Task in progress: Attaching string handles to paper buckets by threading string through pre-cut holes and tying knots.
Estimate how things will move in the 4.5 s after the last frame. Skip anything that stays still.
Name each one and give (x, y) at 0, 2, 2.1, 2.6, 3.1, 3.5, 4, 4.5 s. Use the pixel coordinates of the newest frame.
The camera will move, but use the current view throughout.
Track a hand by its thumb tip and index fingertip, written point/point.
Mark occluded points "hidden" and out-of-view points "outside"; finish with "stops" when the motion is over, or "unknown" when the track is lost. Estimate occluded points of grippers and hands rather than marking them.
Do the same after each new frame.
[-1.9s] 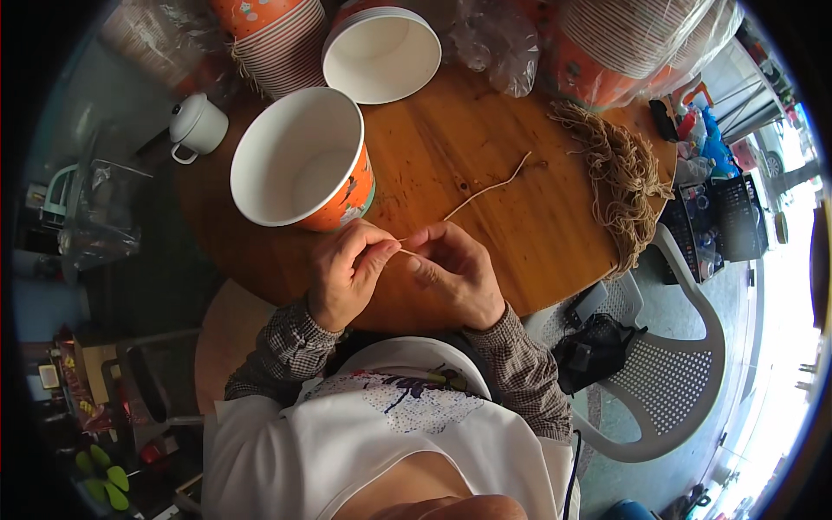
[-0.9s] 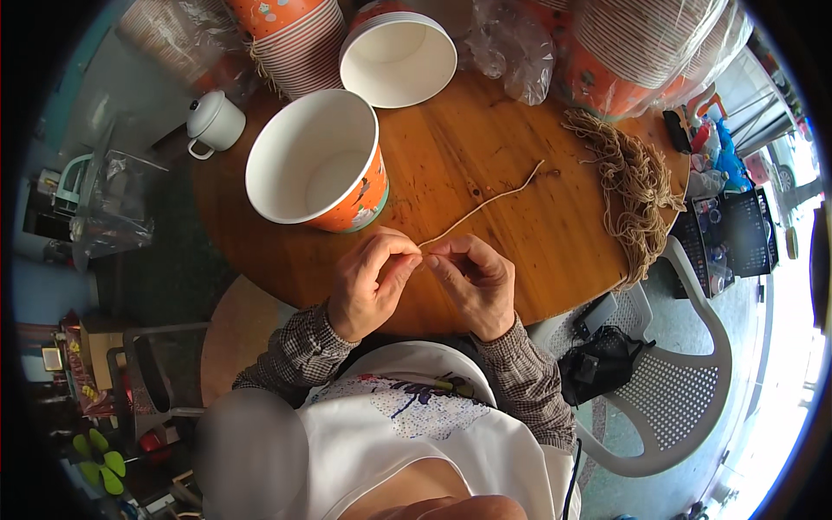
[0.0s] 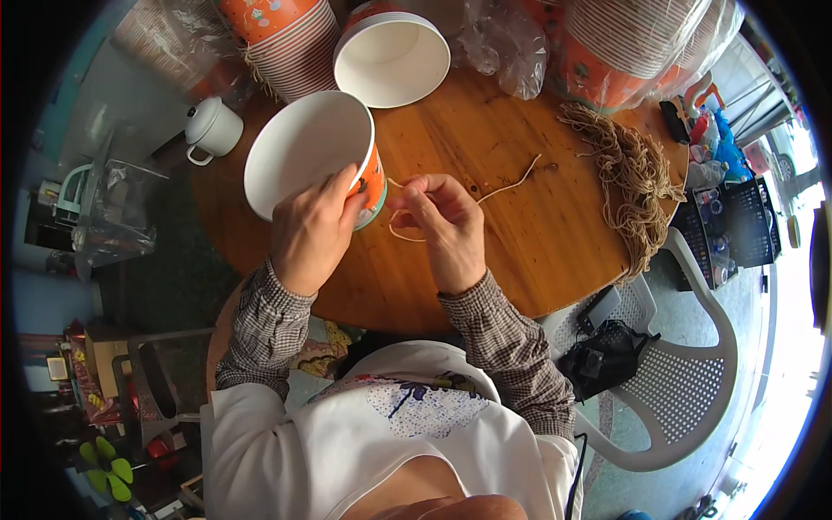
orange paper bucket: (316, 159) (361, 160) (362, 160) (365, 169) (343, 158) (370, 155) stops
piece of tan string: (422, 239) (450, 221) (446, 210) (431, 213) (435, 204) (444, 202) (426, 182) (444, 225)
left hand: (361, 198)/(351, 160) (372, 185)/(370, 181) (388, 177)/(388, 171) (412, 172)/(413, 171) (395, 152)/(404, 155) (421, 182)/(420, 186) (418, 172)/(419, 178) (407, 181)/(410, 178)
right hand: (413, 190)/(408, 190) (462, 214)/(463, 208) (454, 215)/(455, 207) (430, 221)/(428, 208) (458, 207)/(457, 195) (446, 165)/(447, 154) (423, 208)/(435, 189) (464, 186)/(470, 182)

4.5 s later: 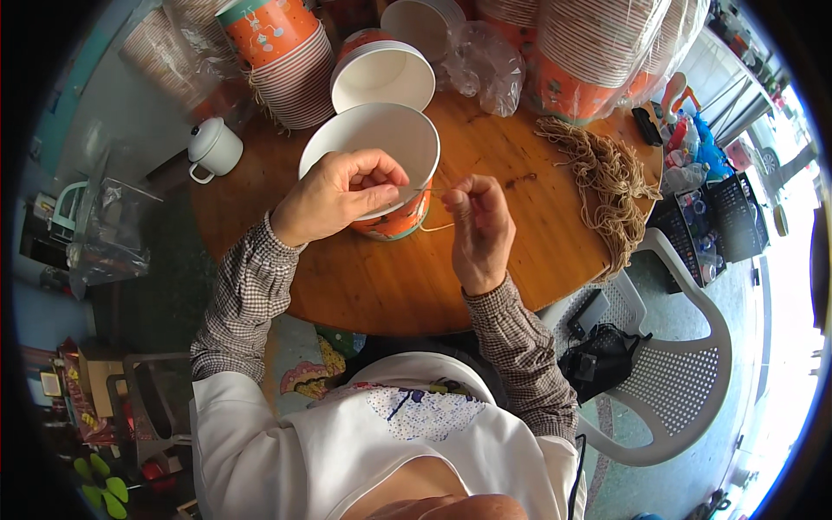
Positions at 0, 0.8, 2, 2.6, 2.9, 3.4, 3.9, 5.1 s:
piece of tan string: (433, 227) (428, 222) (413, 196) (405, 191) (422, 223) (429, 208) (450, 209) (452, 210)
left hand: (400, 190)/(402, 187) (407, 186)/(412, 189) (401, 183)/(402, 179) (395, 168)/(405, 179) (404, 185)/(411, 184) (394, 182)/(391, 181) (413, 196)/(407, 187) (416, 202)/(413, 196)
right hand: (449, 192)/(455, 189) (420, 182)/(416, 170) (417, 190)/(421, 188) (416, 192)/(411, 174) (422, 186)/(418, 174) (433, 203)/(438, 196) (455, 194)/(461, 184) (476, 177)/(494, 157)

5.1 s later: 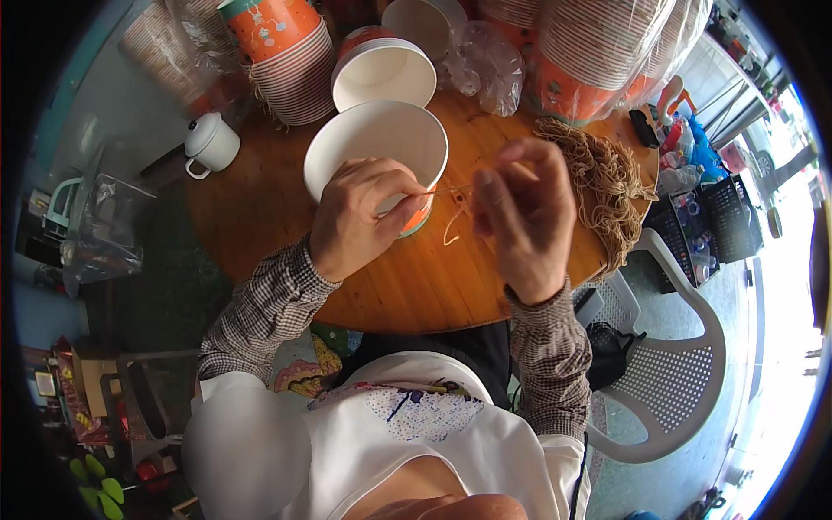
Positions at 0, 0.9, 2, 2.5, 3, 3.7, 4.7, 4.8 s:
orange paper bucket: (377, 162) (393, 173) (378, 162) (378, 162) (378, 162) (401, 166) (435, 189) (436, 188)
piece of tan string: (458, 208) (519, 209) (363, 210) (360, 211) (388, 237) (466, 145) stops
left hand: (419, 199)/(417, 194) (345, 212)/(345, 213) (439, 244)/(420, 246) (422, 249)/(407, 246) (444, 279)/(443, 267) (328, 204)/(340, 204) (402, 226)/(403, 202) (401, 225)/(401, 201)
right hand: (483, 175)/(501, 156) (719, 234)/(719, 201) (477, 231)/(475, 212) (431, 264)/(436, 250) (520, 210)/(519, 204) (629, 143)/(620, 141) (452, 267)/(461, 260) (451, 265)/(460, 257)

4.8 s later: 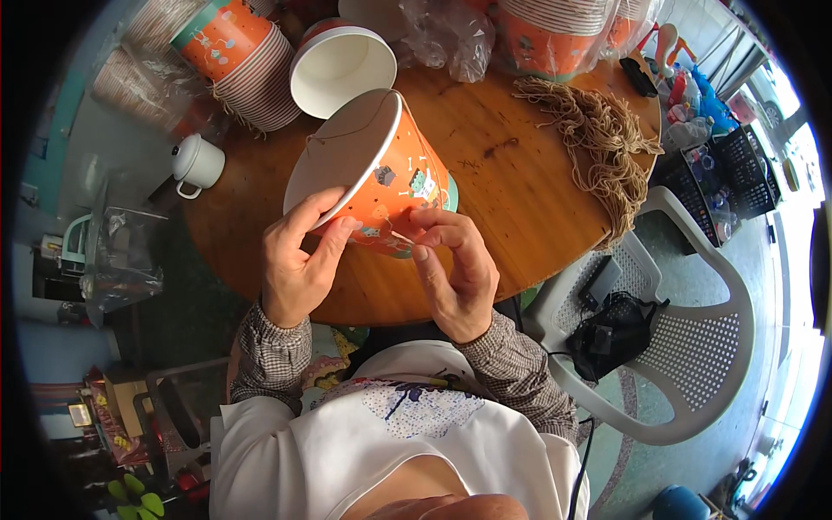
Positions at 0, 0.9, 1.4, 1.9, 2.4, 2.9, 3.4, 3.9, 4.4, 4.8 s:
orange paper bucket: (370, 174) (388, 163) (395, 158) (407, 155) (410, 156) (381, 171) (386, 177) (336, 180) (320, 196) (326, 200)
piece of tan string: (408, 120) (444, 128) (451, 125) (451, 122) (452, 120) (431, 129) (409, 168) (344, 175) (388, 165) (350, 178)
left hand: (353, 218)/(351, 193) (397, 235)/(409, 200) (398, 215)/(393, 205) (413, 218)/(403, 197) (400, 199)/(410, 177) (403, 206)/(406, 202) (384, 210)/(389, 202) (354, 220)/(356, 197) (347, 220)/(344, 215) (360, 233)/(360, 234)
right hand: (415, 252)/(423, 243) (406, 283)/(408, 275) (451, 217)/(451, 216) (441, 209)/(445, 206) (436, 200)/(442, 196) (425, 211)/(434, 206) (422, 204)/(425, 183) (388, 218)/(381, 208) (405, 223)/(396, 212) (368, 195)/(352, 182)

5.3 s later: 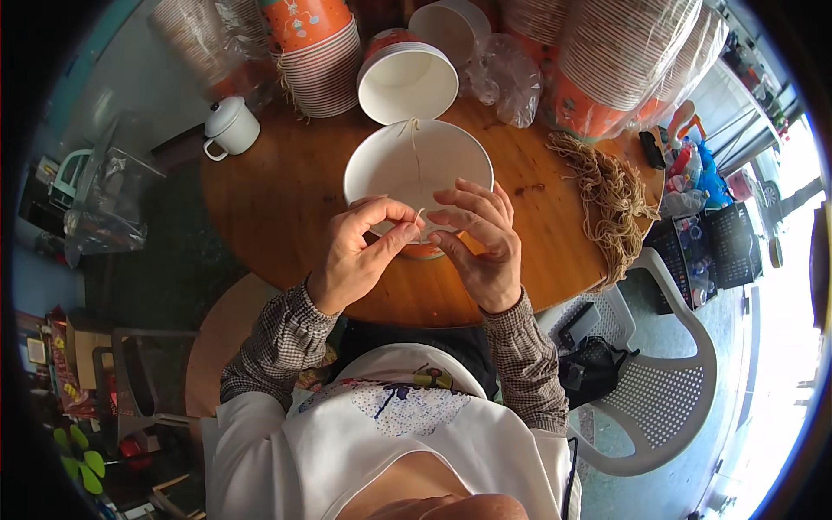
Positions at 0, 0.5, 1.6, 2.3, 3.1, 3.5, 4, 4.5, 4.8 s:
orange paper bucket: (419, 186) (410, 191) (407, 194) (415, 197) (413, 194) (413, 195) (412, 197) (404, 199) (405, 198)
piece of tan string: (420, 179) (419, 185) (424, 150) (434, 174) (432, 173) (427, 178) stops
left hand: (415, 226)/(414, 225) (410, 238)/(406, 230) (401, 220)/(400, 195) (380, 213)/(378, 201) (382, 220)/(386, 207) (375, 214)/(391, 216) (386, 228)/(396, 223) (382, 246)/(381, 236) (371, 260)/(369, 253)
right hand: (432, 240)/(435, 219) (449, 218)/(456, 213) (414, 212)/(412, 194) (411, 223)/(413, 212) (406, 223)/(409, 213) (408, 228)/(402, 211) (412, 226)/(408, 216) (422, 224)/(424, 217) (422, 222)/(424, 214)

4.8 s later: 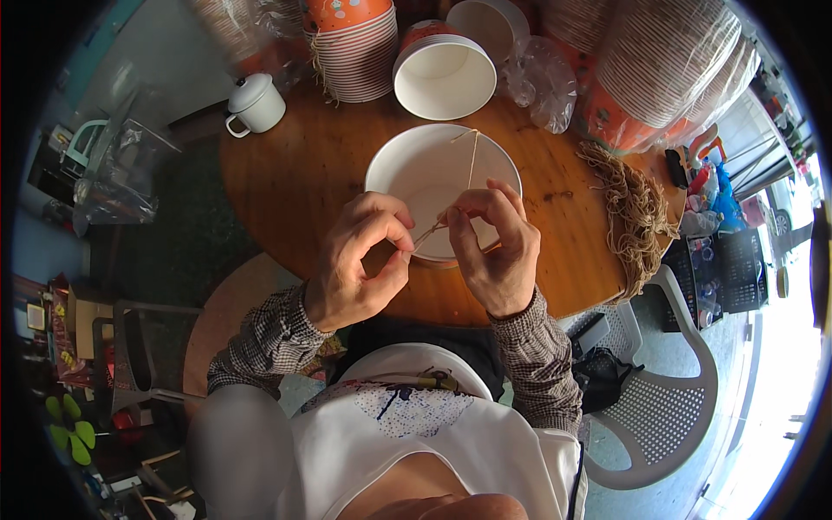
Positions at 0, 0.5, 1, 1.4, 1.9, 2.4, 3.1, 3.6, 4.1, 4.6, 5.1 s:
orange paper bucket: (443, 192) (439, 191) (438, 193) (436, 197) (430, 183) (430, 174) (423, 79) outside outside stops
piece of tan string: (471, 177) (463, 184) (465, 176) (455, 180) (492, 180) (484, 201) (392, 48) hidden hidden hidden hidden
left hand: (402, 253)/(402, 246) (417, 246)/(415, 225) (429, 223)/(419, 218) (423, 219)/(412, 217) (408, 244)/(401, 243) (406, 225)/(403, 219) (344, 72)/(340, 63) outside outside (378, 61)/(373, 36) (400, 96)/(390, 97)
right hand: (458, 218)/(461, 211) (459, 209)/(460, 197) (449, 227)/(449, 208) (444, 223)/(442, 213) (525, 170)/(530, 163) (513, 204)/(515, 190) (497, 218)/(500, 217) (497, 221)/(499, 221) (496, 224)/(498, 222) (500, 222)/(502, 222) (493, 217)/(498, 216)

